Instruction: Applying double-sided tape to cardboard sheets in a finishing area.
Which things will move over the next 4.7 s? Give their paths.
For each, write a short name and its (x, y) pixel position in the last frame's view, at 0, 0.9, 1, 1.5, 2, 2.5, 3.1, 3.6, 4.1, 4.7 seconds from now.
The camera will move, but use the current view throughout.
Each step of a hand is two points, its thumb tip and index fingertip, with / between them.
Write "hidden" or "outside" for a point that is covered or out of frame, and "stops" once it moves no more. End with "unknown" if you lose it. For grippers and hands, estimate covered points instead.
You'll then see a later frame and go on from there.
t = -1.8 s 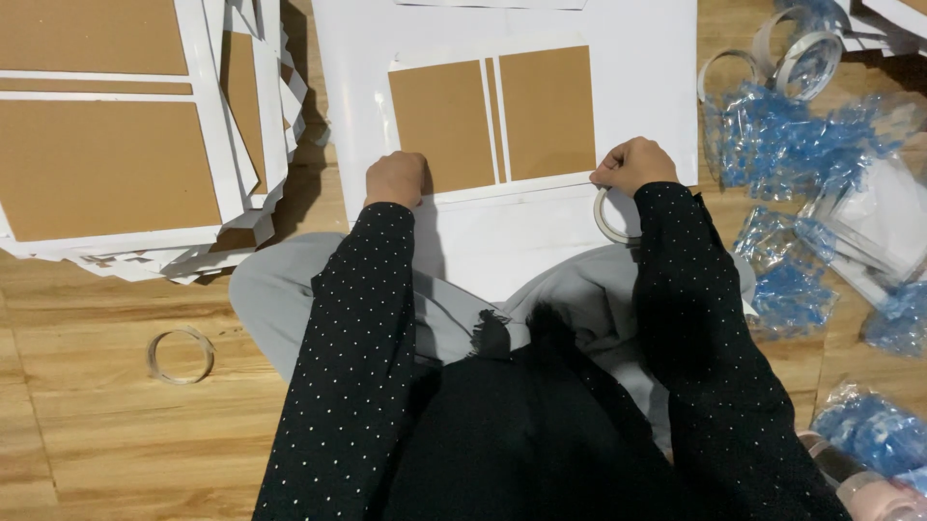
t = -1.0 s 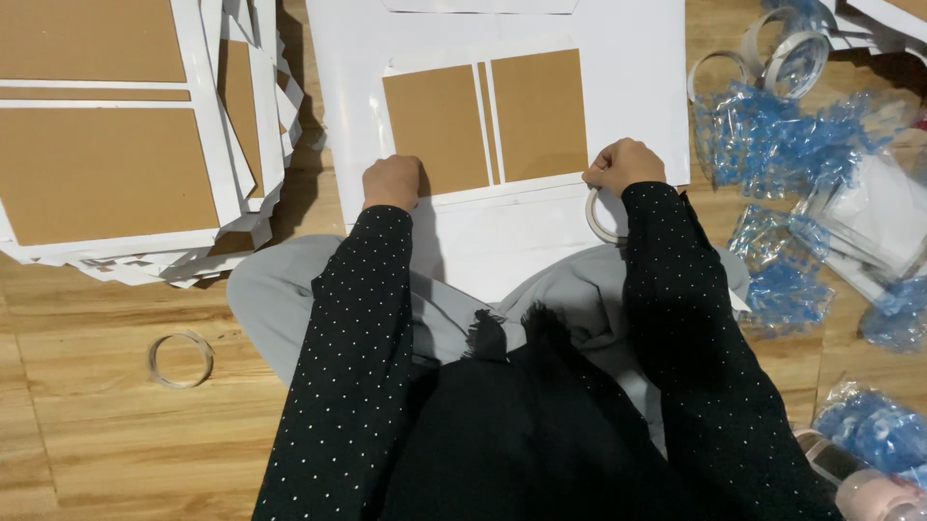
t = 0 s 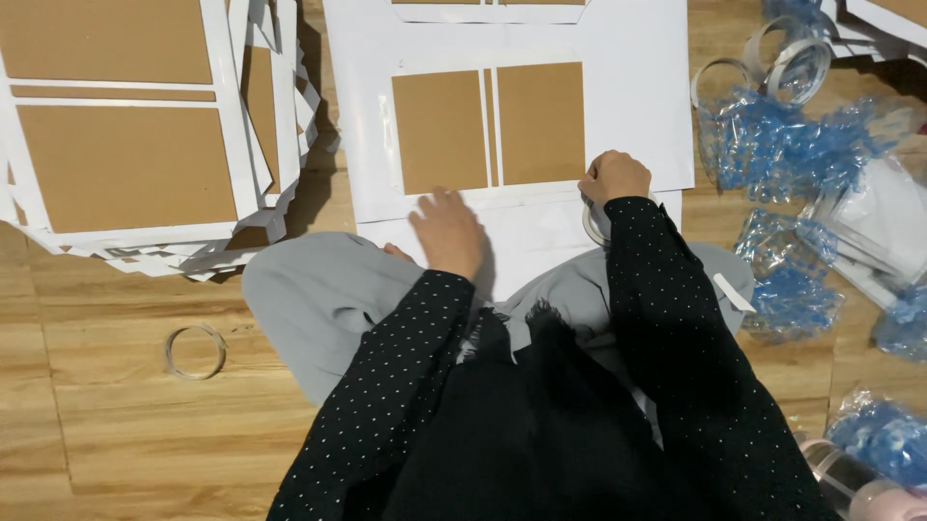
brown cardboard sheet with white border: (490, 127) (489, 122) (488, 123) (485, 128) (486, 121) (499, 83) (495, 94) stops
white double-sided tape roll: (595, 220) (683, 161) (626, 192) (585, 241) (587, 246) (587, 248) (545, 233) (513, 256) (521, 240) (515, 236)
left hand: (475, 226)/(450, 203) (537, 213)/(558, 186) (539, 215)/(559, 187) (448, 187)/(394, 203) (436, 171)/(404, 160) (467, 129)/(471, 99) (472, 203)/(474, 182) (483, 224)/(482, 172) (465, 202)/(480, 169) (469, 201)/(478, 168)
right hand: (591, 182)/(592, 186) (618, 130)/(615, 127) (606, 126)/(630, 119) (547, 188)/(592, 144) (545, 200)/(587, 156) (497, 241)/(515, 194) (520, 203)/(525, 202) (491, 220)/(493, 218) (504, 202)/(508, 202) (495, 198)/(502, 198)

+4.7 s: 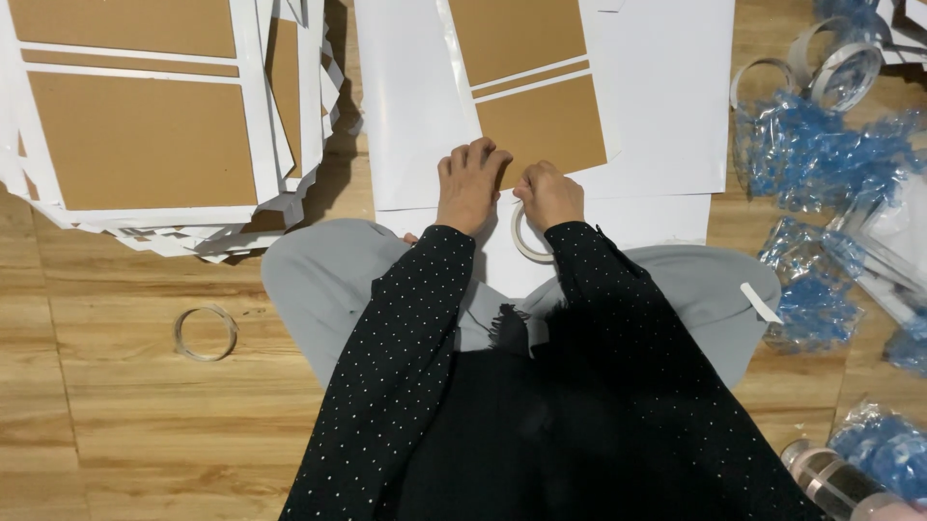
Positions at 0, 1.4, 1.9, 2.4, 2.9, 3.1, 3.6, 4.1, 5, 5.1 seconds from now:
white double-sided tape roll: (537, 232) (585, 220) (618, 210) (621, 212) (627, 209) (626, 210) (624, 209) (620, 210) (611, 223) (658, 193)
left hand: (493, 193)/(505, 160) (491, 184)/(504, 121) (488, 182)/(504, 119) (491, 179)/(505, 116) (491, 174)/(505, 116) (492, 175)/(504, 117) (492, 175)/(504, 119) (526, 233)/(535, 199) (563, 211)/(585, 185) (561, 216)/(581, 194)
right hand: (519, 192)/(527, 192) (548, 190)/(566, 185) (585, 182)/(594, 177) (591, 182)/(602, 179) (607, 176)/(611, 174) (606, 176)/(610, 174) (608, 174)/(611, 174) (608, 174)/(611, 176) (597, 183)/(604, 179) (596, 172)/(594, 174)

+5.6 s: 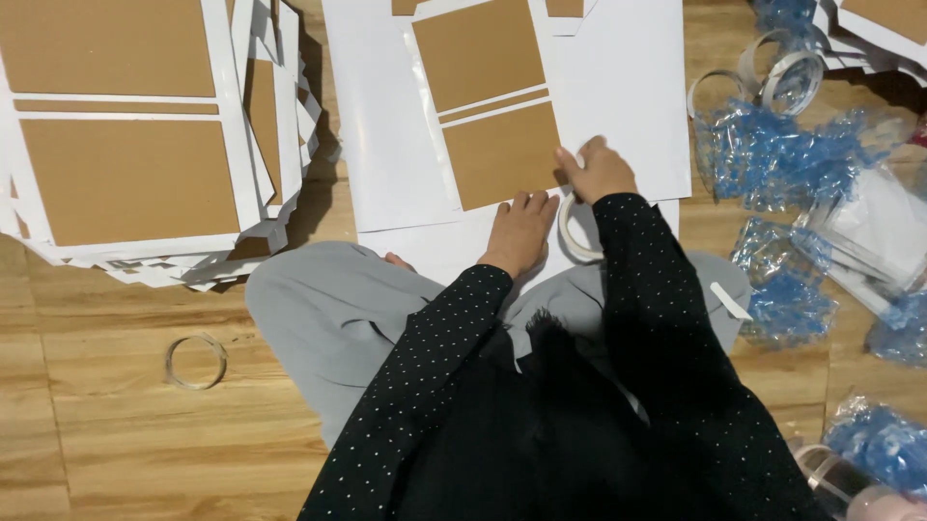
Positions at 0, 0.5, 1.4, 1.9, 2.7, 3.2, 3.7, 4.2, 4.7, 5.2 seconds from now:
brown cardboard sheet with white border: (495, 107) (492, 111) (496, 106) (434, 53) outside (257, 91) (255, 93) outside (127, 95) (127, 95)
white double-sided tape roll: (582, 227) (573, 256) (585, 249) (589, 247) (592, 249) (592, 255) (591, 255) (582, 255) (581, 242) (580, 233)
brown cardboard sheet with white border: (565, 10) (565, 10) (565, 10) (565, 10) (565, 10) (565, 10) (565, 10) (565, 10) (565, 10) outside
left hand: (538, 235)/(554, 201) (432, 128)/(401, 101) (486, 114)/(473, 106) (389, 106)/(366, 72) (194, 157)/(194, 127) (294, 171)/(297, 146) (294, 169)/(296, 146) (76, 111)/(114, 97) (423, 48)/(410, 28) (472, 49)/(451, 20)
right hand: (557, 150)/(585, 158) (529, 202)/(568, 159) (546, 199)/(568, 161) (591, 188)/(605, 175) (602, 202)/(610, 192) (601, 208)/(608, 197) (599, 209)/(603, 199) (576, 213)/(582, 200) (566, 190)/(588, 158) (579, 175)/(588, 151)

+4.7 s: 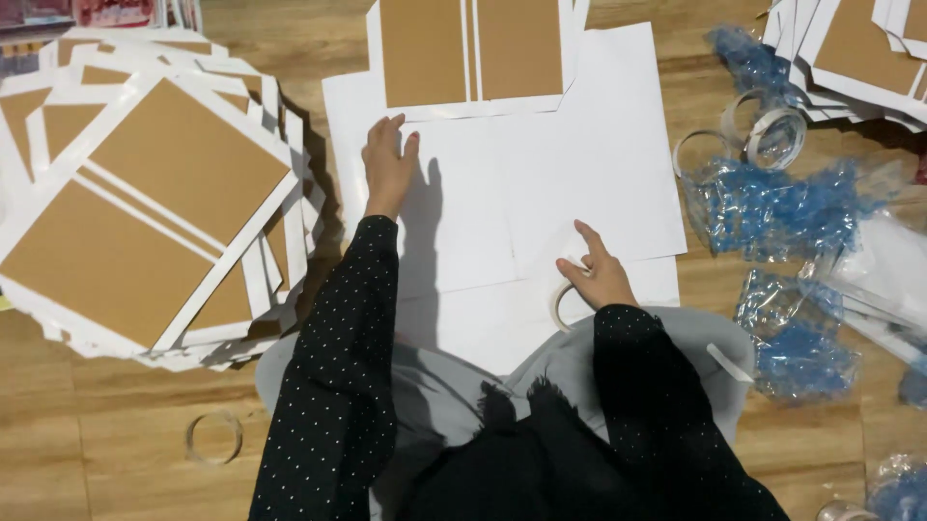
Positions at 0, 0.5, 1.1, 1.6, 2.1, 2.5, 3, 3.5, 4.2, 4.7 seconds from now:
white double-sided tape roll: (577, 307) (576, 296) (595, 269) (605, 257) stops
brown cardboard sheet with white border: (472, 46) (471, 43) (489, 178) (509, 180) (512, 171) (514, 170) (514, 173) (503, 181) (495, 181) (504, 182)
bunch of white-bordered cardboard sheets: (886, 43) (886, 43) (886, 43) (886, 43) outside outside (910, 88) (810, 97) (467, 31) (451, 64)
left hand: (413, 137)/(401, 118) (461, 129)/(440, 104) (489, 274)/(463, 242) (552, 273)/(541, 239) (554, 264)/(543, 229) (554, 265)/(544, 230) (555, 267)/(545, 232) (547, 275)/(539, 238) (543, 282)/(533, 241) (548, 283)/(542, 239)
right hand: (556, 260)/(577, 225) (570, 241)/(578, 215) (622, 226)/(634, 217) (853, 124)/(854, 140) outside outside/(908, 77) (891, 121)/(866, 108) (779, 159)/(773, 152) (464, 92)/(453, 99) (578, 192)/(578, 176)

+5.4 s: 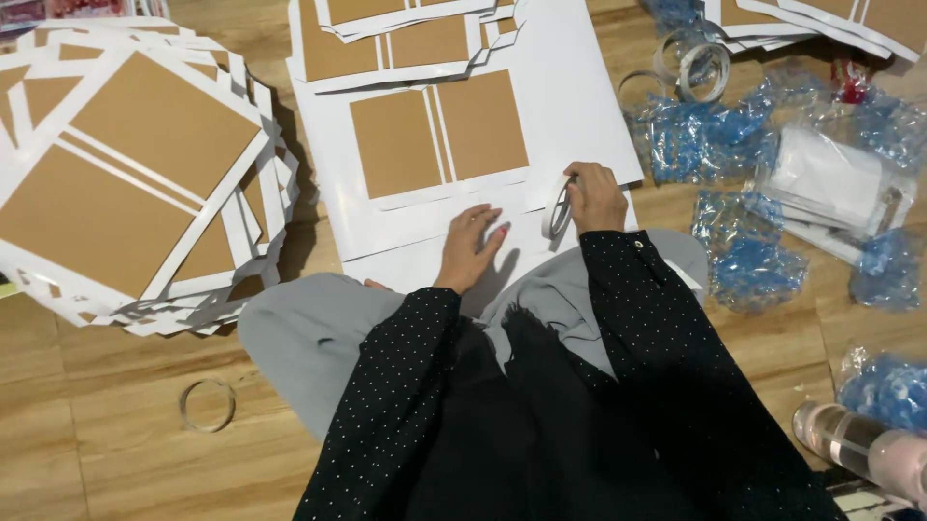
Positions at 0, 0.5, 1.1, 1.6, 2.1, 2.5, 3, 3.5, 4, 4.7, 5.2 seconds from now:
white double-sided tape roll: (559, 207) (640, 166) (700, 154) (674, 150) (731, 138) (601, 220) (491, 255) (513, 277) (523, 295) (529, 276) (521, 277)
left hand: (503, 232)/(500, 210) (499, 261)/(503, 242) (498, 249)/(508, 211) (516, 243)/(522, 203) (562, 238)/(552, 190) (540, 254)/(547, 205) (471, 264)/(468, 246) (490, 280)/(481, 268) (479, 284)/(470, 237) (485, 269)/(482, 269) (479, 279)/(474, 278)
right hand: (570, 185)/(568, 175) (625, 185)/(629, 175) (721, 117)/(715, 114) (663, 125)/(643, 128) (692, 113)/(674, 111) (566, 201)/(550, 202) (517, 303)/(508, 320) (498, 265)/(565, 203) (512, 272)/(511, 261) (533, 259)/(532, 252) (521, 262)/(523, 262)

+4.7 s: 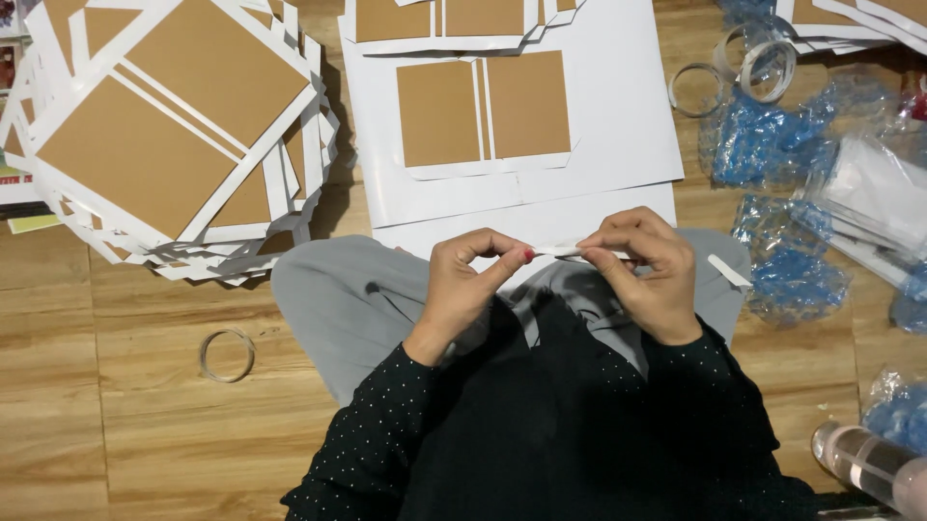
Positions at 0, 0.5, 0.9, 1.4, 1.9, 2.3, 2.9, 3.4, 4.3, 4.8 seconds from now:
white double-sided tape roll: (577, 265) (565, 265) (550, 266) (575, 250) (535, 213) (528, 210) (525, 206) stops
brown cardboard sheet with white border: (482, 109) (482, 109) (482, 109) (482, 109) (505, 108) stops
left hand: (533, 253)/(529, 253) (522, 263)/(516, 262) (492, 259)/(498, 257) (420, 191)/(422, 149) (449, 190)/(467, 175) (448, 186)/(465, 176) (448, 188)/(465, 175) (460, 193)/(466, 176) (464, 189)/(459, 189) (466, 190)/(459, 185)
right hand: (583, 248)/(583, 241) (569, 249)/(571, 250) (532, 253)/(546, 248) (554, 213)/(555, 210) (503, 189)/(508, 188) (498, 189)/(502, 189) (495, 184)/(501, 186) stops

